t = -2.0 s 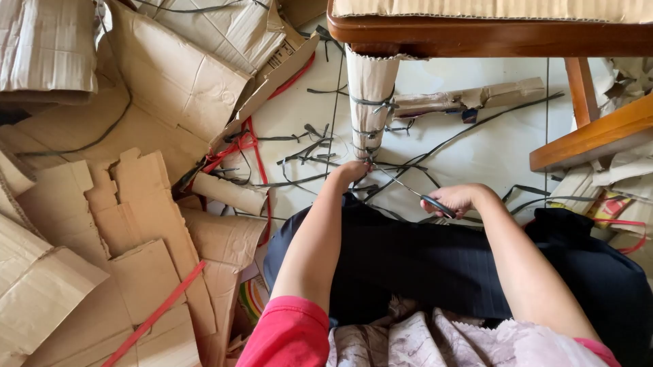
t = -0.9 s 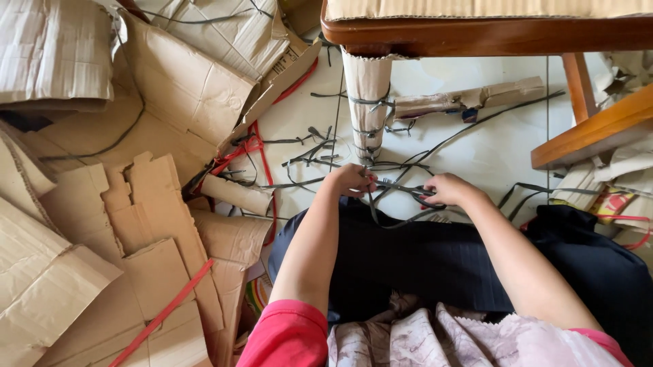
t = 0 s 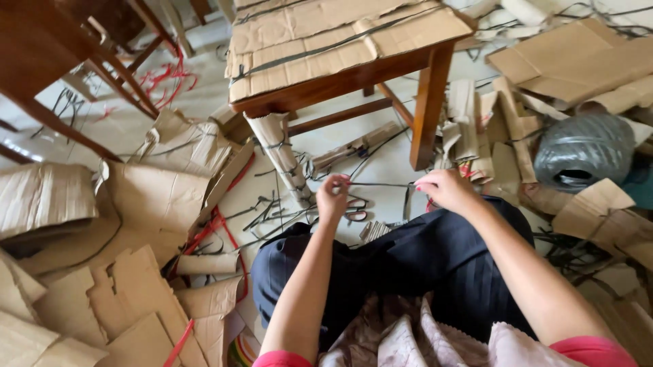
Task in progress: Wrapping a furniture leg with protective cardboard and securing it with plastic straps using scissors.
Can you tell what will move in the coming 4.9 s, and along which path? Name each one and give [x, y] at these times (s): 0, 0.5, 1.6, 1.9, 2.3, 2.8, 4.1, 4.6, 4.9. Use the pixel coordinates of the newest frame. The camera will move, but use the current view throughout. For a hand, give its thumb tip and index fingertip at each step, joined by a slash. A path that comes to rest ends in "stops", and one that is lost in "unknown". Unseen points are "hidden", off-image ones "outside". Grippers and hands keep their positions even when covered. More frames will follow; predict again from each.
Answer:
rolled brown cardboard sleeve: [515, 127] [515, 127] [571, 73] [488, 118] [456, 115] [440, 105] [437, 103] [434, 105] [433, 92]
long black plastic strap: [380, 185] [450, 162] [511, 115] [469, 159] [434, 136] [435, 121] [439, 159] [435, 125] [436, 118]
left hand: [347, 186]/[349, 178] [362, 202]/[364, 200] [390, 170]/[393, 165] [424, 128]/[418, 108] [427, 120]/[414, 111] [429, 98]/[413, 73] [447, 88]/[424, 75] [434, 82]/[423, 79] [430, 81]/[425, 81]
right hand: [421, 188]/[417, 187] [482, 156]/[489, 161] [519, 103]/[536, 103] [460, 155]/[459, 134] [428, 131]/[440, 121] [443, 119]/[451, 109] [438, 124]/[446, 126] [441, 118]/[451, 116] [447, 101]/[461, 64]

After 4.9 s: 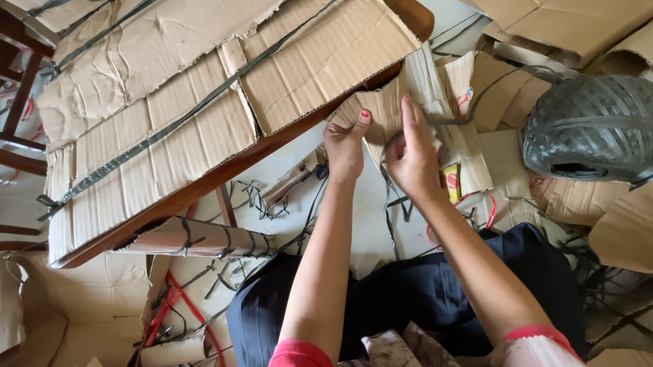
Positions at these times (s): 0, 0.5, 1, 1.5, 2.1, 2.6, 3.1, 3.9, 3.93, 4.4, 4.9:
rolled brown cardboard sleeve: [380, 122] [386, 133] [390, 134] [391, 135] [393, 143] [387, 131] [386, 132] [392, 132] [393, 131] [391, 123] [390, 124]
long black plastic strap: [388, 181] [369, 159] [380, 160] [404, 159] [458, 174] [392, 203] [392, 183] [389, 183] [390, 183] [370, 182] [372, 172]
crumpled pale cardboard scrap: [427, 129] [427, 129] [427, 129] [427, 129] [467, 115] [452, 118] stops
left hand: [369, 112]/[364, 107] [363, 116]/[359, 111] [368, 114]/[364, 112] [406, 115]/[369, 89] [409, 118]/[374, 94] [407, 116]/[381, 94] [400, 120]/[391, 92] [403, 124]/[393, 95] [403, 124]/[393, 95] [405, 123]/[392, 92] [400, 124]/[388, 95]
right hand: [400, 141]/[404, 95] [359, 113]/[391, 79] [371, 125]/[389, 80] [423, 146]/[429, 141] [473, 148]/[491, 118] [375, 137]/[409, 104] [385, 133]/[410, 97] [390, 172]/[406, 157] [390, 173]/[407, 156] [372, 157]/[406, 120] [375, 162]/[403, 131]

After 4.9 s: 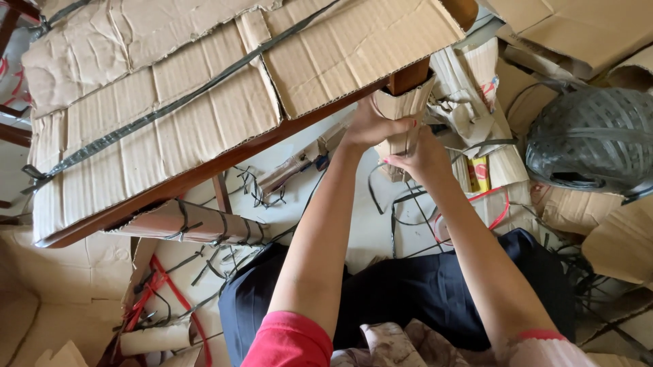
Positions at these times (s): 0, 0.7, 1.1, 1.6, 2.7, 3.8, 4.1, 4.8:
rolled brown cardboard sleeve: [400, 122] [391, 140] [390, 145] [394, 142] [394, 136] [399, 141] stops
long black plastic strap: [377, 170] [395, 194] [394, 190] [414, 184] [399, 128] [402, 118] [410, 122] [408, 124]
left hand: [412, 123]/[402, 92] [416, 127]/[393, 85] [403, 118]/[397, 84] [416, 94]/[401, 107] [382, 89]/[386, 86] [389, 117]/[393, 121] [406, 129]/[403, 146] [405, 147]/[408, 139]
right hand: [382, 160]/[412, 131] [376, 106]/[418, 84] [367, 99]/[413, 81] [401, 133]/[426, 130] [436, 60]/[421, 56] [414, 108]/[423, 96] [421, 121]/[421, 114] [410, 128]/[410, 119]

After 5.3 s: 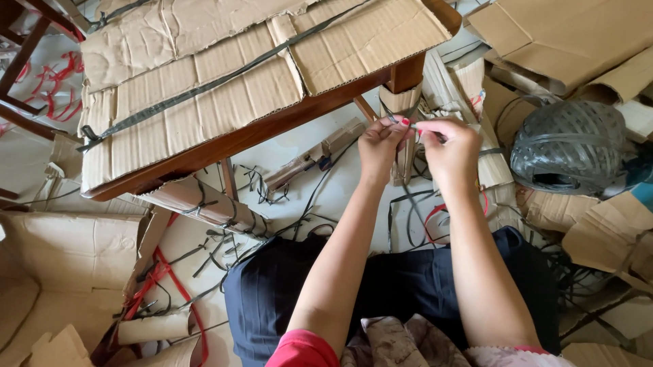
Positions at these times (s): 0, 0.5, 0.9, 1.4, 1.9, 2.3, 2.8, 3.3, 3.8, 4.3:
long black plastic strap: [410, 124] [391, 113] [394, 119] [399, 112] [407, 107] [411, 111] [410, 99] [411, 105] [404, 102] [417, 101]
left hand: [403, 123]/[401, 120] [396, 129]/[396, 125] [402, 127]/[399, 123] [400, 118]/[399, 116] [383, 105]/[384, 103] [386, 112]/[391, 110] [366, 125]/[378, 115] [387, 105]/[388, 120] [368, 110]/[381, 118] [408, 105]/[410, 100]
right hand: [423, 131]/[415, 123] [390, 113]/[406, 109] [402, 116]/[406, 114] [412, 106]/[427, 103] [436, 116]/[434, 115] [470, 83]/[459, 101] [467, 46]/[464, 51] [423, 115]/[420, 116] [428, 95]/[433, 117] [420, 104]/[415, 113]

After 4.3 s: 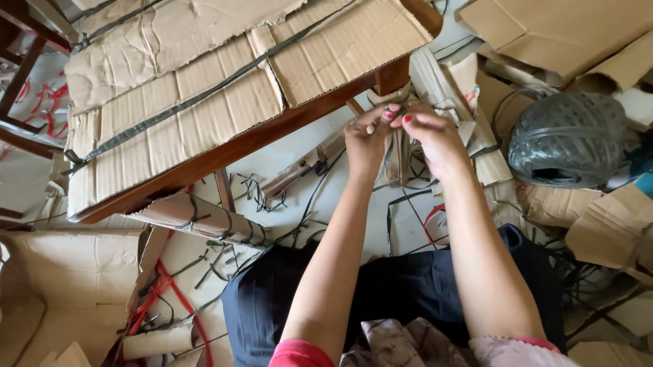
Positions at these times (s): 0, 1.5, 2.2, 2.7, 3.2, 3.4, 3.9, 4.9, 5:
black-handled scissors: hidden hidden hidden hidden [327, 229] [333, 227] [366, 223] [406, 159] [406, 160]
long black plastic strap: [397, 109] [396, 107] [392, 110] [381, 121] [381, 121] [381, 121] [381, 121] [393, 109] [391, 112]
left hand: [392, 111]/[393, 106] [356, 116]/[363, 115] [371, 147]/[371, 144] [319, 238]/[326, 223] [312, 232]/[311, 220] [311, 231]/[314, 220] [329, 211]/[330, 195] [353, 124]/[370, 136] [351, 122]/[367, 136]
right hand: [402, 110]/[399, 119] [438, 102]/[431, 102] [419, 146]/[417, 142] [328, 241]/[331, 241] [328, 243]/[326, 241] [338, 241]/[338, 245] [378, 239]/[383, 241] [422, 180]/[404, 185] [427, 179]/[411, 188]

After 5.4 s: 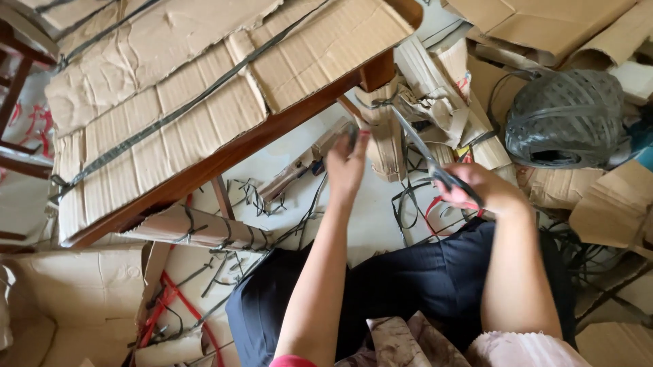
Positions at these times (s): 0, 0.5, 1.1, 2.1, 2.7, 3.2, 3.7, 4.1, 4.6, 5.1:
black-handled scissors: [434, 166] [473, 155] [440, 138] [420, 162] [342, 206] stops
long black plastic strap: [388, 104] [390, 112] [390, 120] [366, 194] [373, 173] [386, 193] [404, 169] [409, 173] [394, 147] [393, 151]
left hand: [366, 135]/[367, 134] [391, 131]/[391, 128] [384, 140]/[393, 138] [366, 164]/[374, 161] [355, 167]/[358, 164] [392, 134]/[356, 112] [390, 131]/[351, 109] [355, 115]/[354, 105] [344, 136]/[352, 126] [393, 149]/[384, 145]
right hand: [451, 194]/[445, 194] [501, 173]/[493, 170] [486, 145]/[480, 156] [442, 166]/[445, 177] [405, 162]/[381, 183] [408, 108]/[401, 113] [383, 117]/[390, 105] [384, 115]/[384, 111] [402, 111]/[393, 117] [398, 152]/[399, 141]

